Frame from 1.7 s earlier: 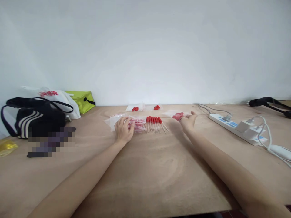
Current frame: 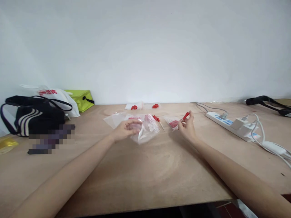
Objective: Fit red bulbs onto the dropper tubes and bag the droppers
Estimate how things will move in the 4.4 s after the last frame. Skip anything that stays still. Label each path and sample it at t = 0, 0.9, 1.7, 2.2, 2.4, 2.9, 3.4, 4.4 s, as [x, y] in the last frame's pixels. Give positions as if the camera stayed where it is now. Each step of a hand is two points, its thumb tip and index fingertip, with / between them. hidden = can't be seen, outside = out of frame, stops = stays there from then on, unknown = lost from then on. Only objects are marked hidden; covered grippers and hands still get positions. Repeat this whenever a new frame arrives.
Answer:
clear zip bag: [145, 129] hidden hidden [155, 144] [154, 144] [156, 144] [154, 144] hidden
dropper with red bulb: [183, 120] [174, 130] [179, 127] [174, 131] [166, 134] [176, 130] [168, 133] [170, 132]
right hand: [179, 123]/[189, 112] [173, 126]/[179, 122] [182, 123]/[186, 122] [176, 127]/[179, 126] [169, 130]/[173, 129] [180, 125]/[182, 123] [171, 129]/[174, 128] [173, 128]/[175, 127]

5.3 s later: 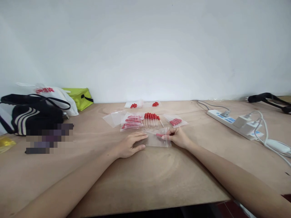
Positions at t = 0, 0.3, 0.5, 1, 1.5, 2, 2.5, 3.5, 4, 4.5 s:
dropper with red bulb: [156, 135] [155, 142] stops
dropper with red bulb: [161, 122] [161, 122] [161, 122] [168, 123] [177, 124] [168, 129] [160, 134] [155, 136] [154, 139] [154, 139]
dropper with red bulb: hidden hidden hidden hidden [157, 121] [157, 121] [157, 121] [157, 121] [156, 120] [163, 113]
left hand: [145, 147]/[149, 137] [143, 142]/[148, 136] [143, 143]/[147, 135] [143, 143]/[146, 138] [143, 143]/[147, 137] [143, 143]/[147, 135] [143, 143]/[147, 135] [143, 143]/[143, 139] [144, 145]/[141, 143] [142, 142]/[139, 142]
right hand: [162, 137]/[163, 140] [162, 136]/[161, 139] [166, 128]/[166, 129] unknown

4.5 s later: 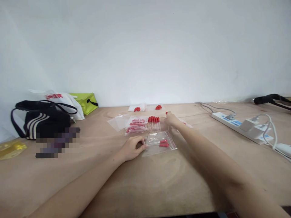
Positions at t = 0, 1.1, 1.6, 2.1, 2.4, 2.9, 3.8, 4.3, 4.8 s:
dropper with red bulb: [167, 116] [163, 140] [160, 141] stops
dropper with red bulb: hidden [165, 125] [165, 125] [166, 120] [180, 125] [177, 133] [163, 138] [158, 139] [158, 139]
left hand: [147, 146]/[144, 146] [148, 149]/[149, 139] [148, 149]/[151, 140] [148, 150]/[152, 142] [148, 150]/[151, 142] [148, 149]/[152, 142] [148, 149]/[151, 138] stops
right hand: [165, 119]/[165, 112] [167, 137]/[171, 136] [168, 132]/[168, 133] [164, 123]/[166, 117] [179, 121]/[186, 114] [176, 128]/[181, 125] [167, 137]/[169, 137] [166, 138]/[165, 140] [160, 124]/[160, 123]

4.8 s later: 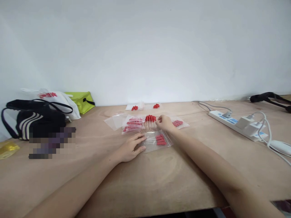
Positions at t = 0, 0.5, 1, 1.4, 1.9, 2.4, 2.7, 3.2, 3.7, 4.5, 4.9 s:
clear zip bag: [157, 140] [156, 142] [157, 141] [157, 142] [157, 142] [156, 142] [155, 140] [157, 141] [175, 120] [177, 122] [177, 122]
clear zip bag: hidden hidden hidden hidden hidden hidden hidden [119, 120] [119, 120] [117, 120] [110, 113]
dropper with red bulb: [155, 122] [154, 122] [176, 121] [173, 126] [171, 128] [157, 136] [155, 136] [155, 136] hidden hidden hidden
left hand: [145, 147]/[147, 138] [144, 148]/[148, 138] [145, 148]/[147, 139] [145, 147]/[147, 138] [145, 148]/[148, 138] [145, 148]/[147, 137] [144, 147]/[147, 136] [144, 148]/[149, 139] [134, 131]/[135, 125] [116, 123]/[114, 124] [105, 119]/[104, 117]
right hand: [158, 123]/[158, 122] [153, 124]/[153, 123] [174, 120]/[180, 111] [175, 122]/[178, 120] [173, 124]/[176, 125] [161, 135]/[161, 134] [160, 133]/[160, 131] [161, 130]/[163, 133] [183, 115]/[183, 119] [158, 127]/[156, 125] [154, 123]/[154, 123]

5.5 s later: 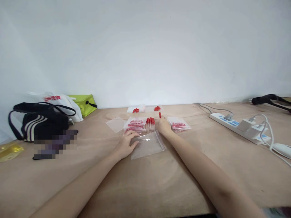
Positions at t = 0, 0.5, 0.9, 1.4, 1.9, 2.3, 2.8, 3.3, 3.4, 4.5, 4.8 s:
clear zip bag: [148, 145] [154, 143] [154, 143] [154, 142] [153, 142] [155, 142] stops
dropper with red bulb: [160, 119] [177, 128] [175, 129] [166, 136] [161, 139] [157, 145] stops
dropper with red bulb: hidden [155, 125] [155, 125] [155, 125] [155, 125] [155, 125] [154, 124] [159, 123] [159, 123] [159, 140] [156, 143]
left hand: [138, 141]/[140, 137] [147, 153]/[150, 143] [148, 152]/[151, 142] [147, 152]/[151, 139] [147, 151]/[150, 139] [143, 152]/[147, 144] [144, 152]/[149, 147] [144, 152]/[149, 147] [144, 152]/[149, 147] [144, 151]/[149, 140] [144, 152]/[149, 144]
right hand: [158, 123]/[159, 118] [173, 128]/[182, 118] [174, 126]/[180, 122] [168, 132]/[171, 131] [163, 141]/[165, 138] [164, 143]/[162, 146] [155, 124]/[156, 123] [157, 124]/[159, 124] [157, 123]/[159, 124] [163, 139]/[165, 137] [166, 133]/[165, 136]

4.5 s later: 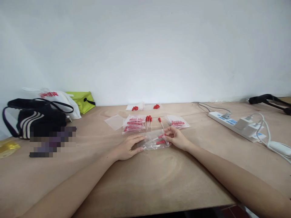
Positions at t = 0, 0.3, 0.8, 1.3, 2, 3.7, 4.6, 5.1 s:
dropper with red bulb: [161, 124] [161, 124] [160, 118] [176, 125] [163, 132] [154, 138] stops
dropper with red bulb: [151, 123] [151, 123] [151, 123] [151, 123] [151, 123] hidden [172, 127] [168, 128]
left hand: [143, 149]/[147, 137] [143, 149]/[148, 142] [143, 150]/[148, 144] [143, 149]/[148, 144] [143, 149]/[146, 137] [143, 149]/[147, 141] stops
right hand: [162, 137]/[164, 134] [165, 130]/[163, 134] [160, 120]/[159, 116] [177, 122]/[180, 117] [167, 128]/[169, 127] unknown

